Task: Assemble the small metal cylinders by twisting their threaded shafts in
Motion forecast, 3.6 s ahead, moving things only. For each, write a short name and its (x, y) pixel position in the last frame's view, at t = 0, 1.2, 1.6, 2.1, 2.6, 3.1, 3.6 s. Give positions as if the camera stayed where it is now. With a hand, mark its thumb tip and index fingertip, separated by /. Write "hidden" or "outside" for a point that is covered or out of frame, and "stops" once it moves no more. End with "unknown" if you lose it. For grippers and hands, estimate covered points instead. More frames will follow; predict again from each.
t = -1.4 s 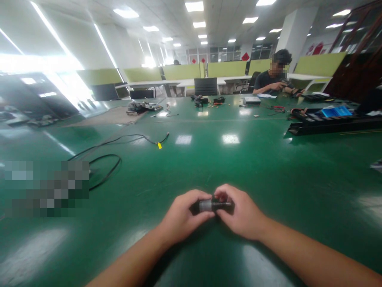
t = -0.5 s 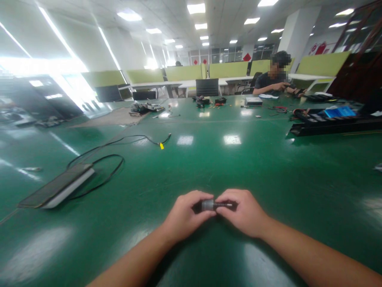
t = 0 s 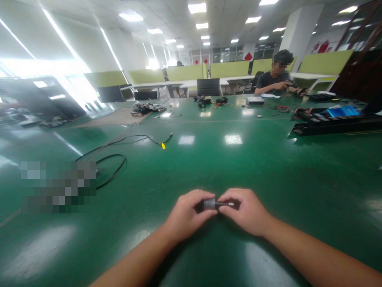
small metal cylinder with threaded shaft: (214, 204) (213, 202) (212, 200) (211, 200) (209, 199) (207, 197) (206, 195)
left hand: (216, 213)/(215, 199) (215, 210)/(214, 196) (214, 208)/(213, 195) (213, 207)/(212, 194) (210, 206)/(211, 193) (209, 204)/(209, 192) (206, 203)/(207, 190)
right hand: (221, 209)/(217, 206) (221, 207)/(220, 206) (220, 204)/(220, 205) (221, 203)/(220, 204) (221, 201)/(220, 203) stops

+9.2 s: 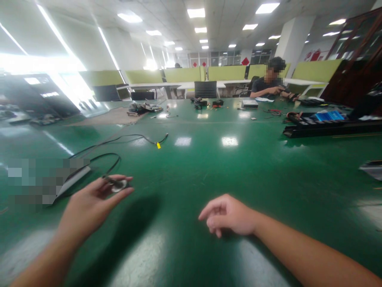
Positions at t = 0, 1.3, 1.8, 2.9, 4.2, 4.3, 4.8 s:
small metal cylinder with threaded shaft: (118, 185) (201, 205) stops
left hand: (145, 186)/(139, 178) (201, 213)/(202, 203) stops
right hand: (206, 223)/(201, 219) (218, 210)/(207, 197) (218, 210)/(207, 201) (211, 213)/(206, 205) (210, 209)/(206, 207) stops

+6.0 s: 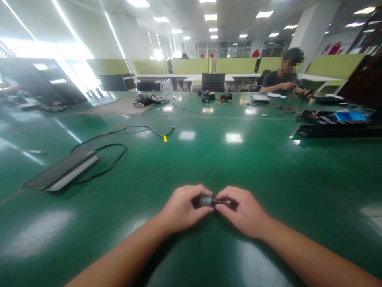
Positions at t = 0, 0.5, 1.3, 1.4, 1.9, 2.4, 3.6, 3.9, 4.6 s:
small metal cylinder with threaded shaft: (211, 201) (210, 200) (209, 198) (208, 198) (208, 196) (207, 196) (205, 193) stops
left hand: (211, 209)/(211, 200) (211, 207)/(211, 197) (209, 205)/(210, 196) (209, 205)/(209, 196) (208, 204)/(209, 194) (207, 202)/(208, 192) (205, 200)/(206, 190) stops
right hand: (219, 207)/(216, 205) (219, 205)/(217, 203) (220, 201)/(219, 201) (220, 201)/(219, 202) (221, 201)/(220, 202) (221, 199)/(220, 201) (223, 198)/(221, 199) stops

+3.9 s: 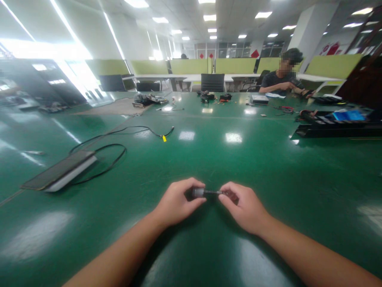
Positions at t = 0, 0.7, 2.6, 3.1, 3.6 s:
small metal cylinder with threaded shaft: (204, 193) (202, 192) (169, 162) (123, 186) (21, 238)
left hand: (203, 199)/(204, 190) (203, 199)/(204, 189) (175, 166)/(173, 160) unknown
right hand: (221, 197)/(220, 197) (222, 196)/(220, 197) (235, 178)/(229, 191) (225, 187)/(224, 201) (216, 198)/(217, 204)

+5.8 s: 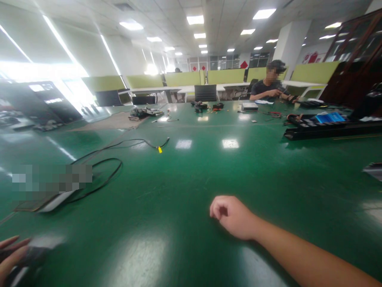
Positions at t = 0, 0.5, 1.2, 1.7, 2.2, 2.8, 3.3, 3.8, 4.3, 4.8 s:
small metal cylinder with threaded shaft: (79, 224) (108, 205) (206, 206) (205, 209) (206, 209) (206, 209) (207, 209) (206, 209) (206, 208) (204, 206)
right hand: (224, 219)/(224, 221) (223, 218)/(225, 222) (221, 216)/(212, 204) (216, 215)/(212, 209) (215, 215)/(211, 209) (214, 215)/(210, 211) (212, 215)/(209, 211) (212, 214)/(211, 212) (212, 213)/(212, 213) (212, 209)/(212, 210)

